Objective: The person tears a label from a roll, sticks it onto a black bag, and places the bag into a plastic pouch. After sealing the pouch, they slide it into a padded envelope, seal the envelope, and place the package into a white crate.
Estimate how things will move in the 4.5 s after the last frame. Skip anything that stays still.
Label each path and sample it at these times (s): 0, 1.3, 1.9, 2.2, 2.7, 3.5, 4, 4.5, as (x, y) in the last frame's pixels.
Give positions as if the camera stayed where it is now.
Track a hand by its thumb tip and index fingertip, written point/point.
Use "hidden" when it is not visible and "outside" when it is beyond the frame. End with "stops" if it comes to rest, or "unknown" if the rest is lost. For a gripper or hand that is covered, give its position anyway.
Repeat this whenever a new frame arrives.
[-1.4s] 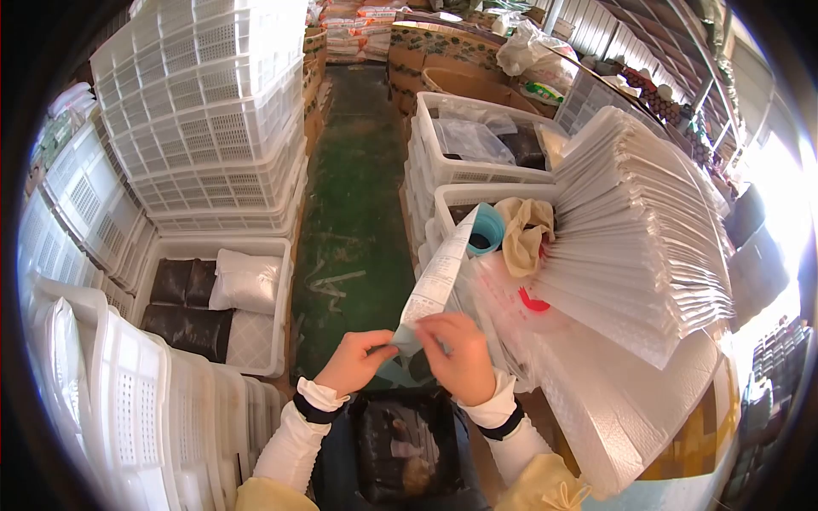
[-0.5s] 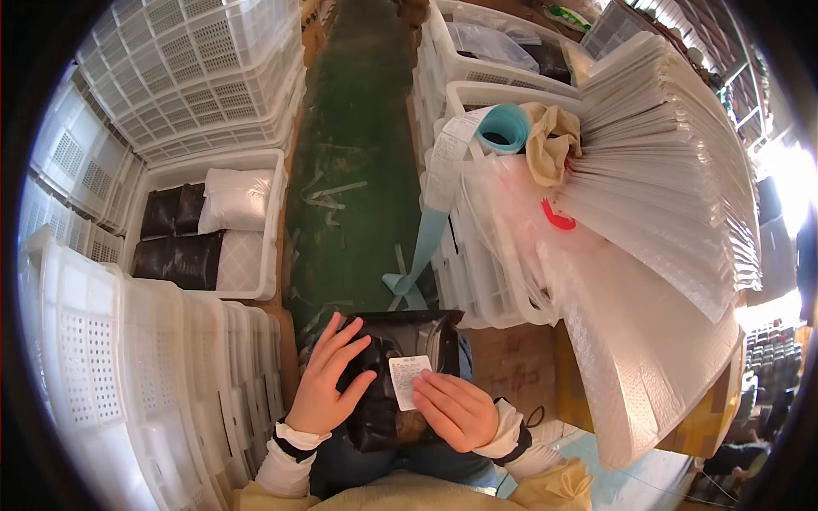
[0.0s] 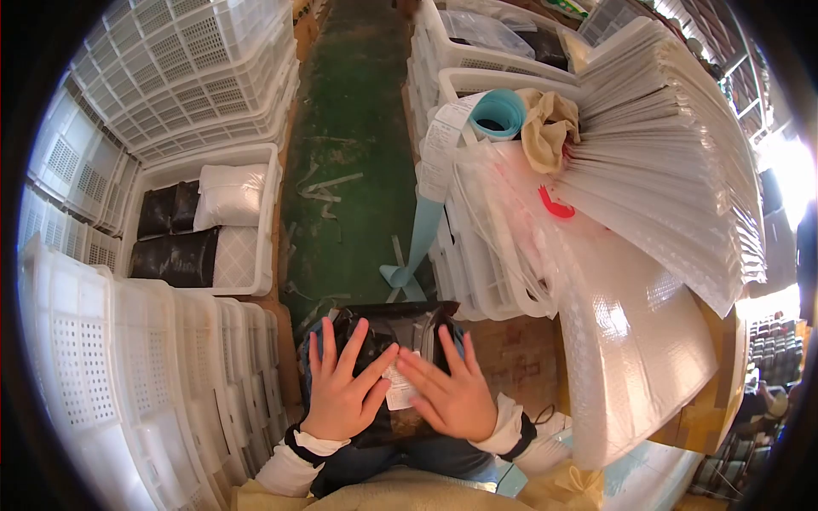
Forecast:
white printed label: (400, 387) (423, 401) (406, 396) stops
black bag: (390, 373) (410, 380) (403, 390) stops
clear plastic pouch: hidden hidden hidden (526, 213) (549, 230) (558, 230) (542, 202) (497, 216)
white padded envelope: (629, 339) (622, 333) (632, 305) (633, 304) (644, 303) (642, 307) (644, 312) (619, 313)
left hand: (381, 381)/(392, 350) (434, 422)/(432, 371) (475, 340)/(474, 312) (515, 242)/(521, 233) (508, 219)/(533, 213) (538, 218)/(532, 210) (544, 256)/(563, 235) (504, 249)/(530, 229)
right hand: (413, 399)/(402, 361) (563, 359)/(557, 345) (550, 270)/(574, 237) (560, 262)/(583, 230) (558, 245)/(580, 214) (549, 247)/(568, 215) (566, 223)/(564, 209) (511, 310)/(523, 311)

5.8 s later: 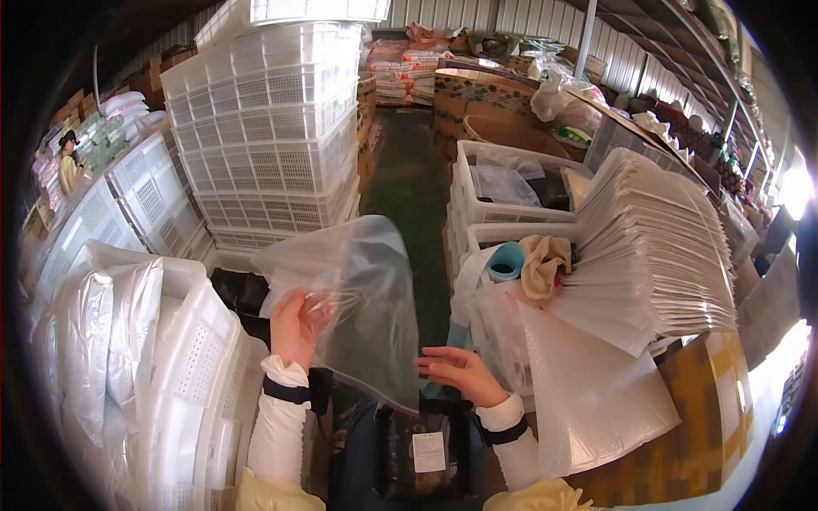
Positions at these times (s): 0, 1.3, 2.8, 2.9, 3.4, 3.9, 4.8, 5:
clear plastic pouch: (354, 307) (432, 359) (441, 350) (423, 358) (413, 369) (412, 333) (392, 352) (404, 340)
left hand: (297, 292)/(306, 292) (422, 397)/(417, 378) (408, 377)/(408, 375) (386, 363)/(384, 363) (411, 336)/(420, 306) (391, 296)/(405, 292) (358, 325)/(353, 331) (366, 324)/(360, 331)
right hand: (432, 369)/(425, 344) (427, 375)/(423, 378) (422, 381)/(426, 387) (430, 384)/(435, 390) (424, 378)/(422, 364) (439, 346)/(430, 314) (439, 360)/(439, 335) (394, 375)/(393, 351)

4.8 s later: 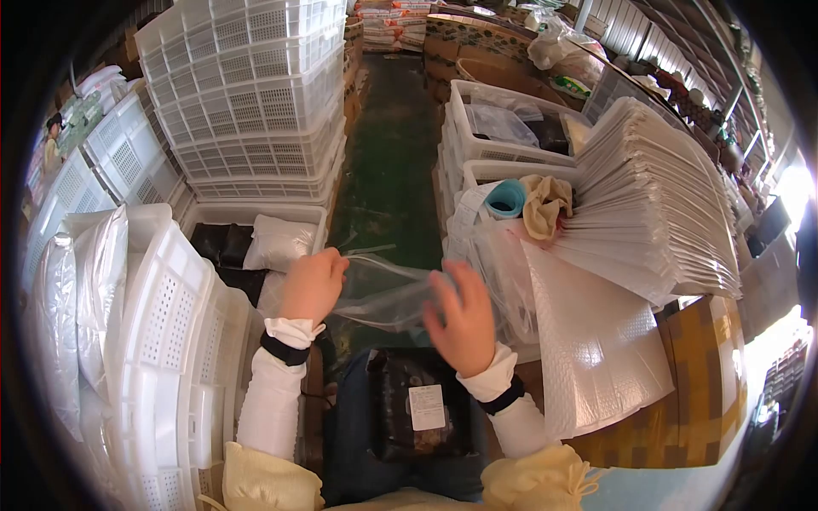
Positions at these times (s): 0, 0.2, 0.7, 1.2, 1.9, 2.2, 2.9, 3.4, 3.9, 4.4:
white printed label: (427, 408) (427, 408) (427, 408) (420, 413) (419, 429) (436, 399) (434, 351) (430, 359) (421, 359) (416, 381)
black bag: (421, 405) (421, 405) (419, 404) (415, 406) (414, 426) (429, 403) (440, 360) (424, 361) (428, 361) (427, 354)
clear plastic pouch: (386, 294) (398, 280) (337, 271) (383, 329) (374, 331) (359, 337) (338, 355) (334, 345) (331, 371) (330, 415)
left hand: (347, 265)/(341, 273) (356, 263)/(348, 271) (272, 224)/(278, 228) (340, 366)/(349, 349) (339, 359)/(338, 361) (354, 387)/(352, 380) (379, 421)/(357, 420) (312, 385)/(307, 386) (331, 402)/(329, 386) (348, 398)/(353, 336)
right hand: (439, 302)/(440, 273) (388, 321)/(387, 293) (427, 367)/(430, 338) (438, 391)/(453, 362) (447, 419)/(441, 400) (465, 397)/(452, 389) (466, 356)/(458, 342) (467, 365)/(456, 346) (458, 365)/(457, 344) (463, 382)/(467, 335)

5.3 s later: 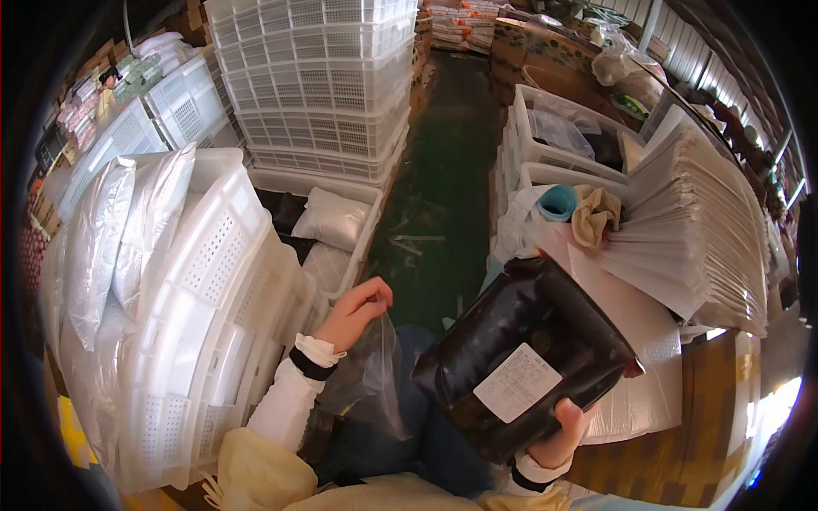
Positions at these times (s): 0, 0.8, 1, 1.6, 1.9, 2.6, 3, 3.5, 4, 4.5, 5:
white printed label: (516, 383) (475, 378) (453, 373) (448, 332) (369, 286) (355, 293) (369, 302) (412, 376) (443, 398) (428, 369) (430, 378)
black bag: (527, 356) (495, 354) (475, 350) (478, 299) (421, 257) (397, 253) (397, 263) (419, 335) (427, 382) (426, 370) (426, 366)
clear plastic pouch: (364, 377) (363, 382) (373, 388) (375, 405) (407, 416) (418, 436) (429, 435) (404, 423) (427, 410) (427, 394) (425, 375)
left hand: (388, 309)/(388, 303) (389, 322)/(391, 316) (405, 318)/(409, 312) (380, 372)/(412, 277) (341, 347)/(369, 272) (326, 351)/(353, 281) (349, 357)/(360, 291) (372, 384)/(358, 283) (405, 328)/(378, 287) (374, 311)/(381, 309) (406, 333)/(397, 300)
right hand: (570, 402)/(581, 356) (519, 395)/(546, 350) (492, 387)/(523, 342) (498, 348)/(533, 282) (546, 347)/(526, 250) (498, 453)/(517, 445) (501, 408)/(521, 394) (442, 390)/(530, 287) (496, 290)/(494, 287) (486, 320)/(482, 321) (459, 325)/(465, 307)

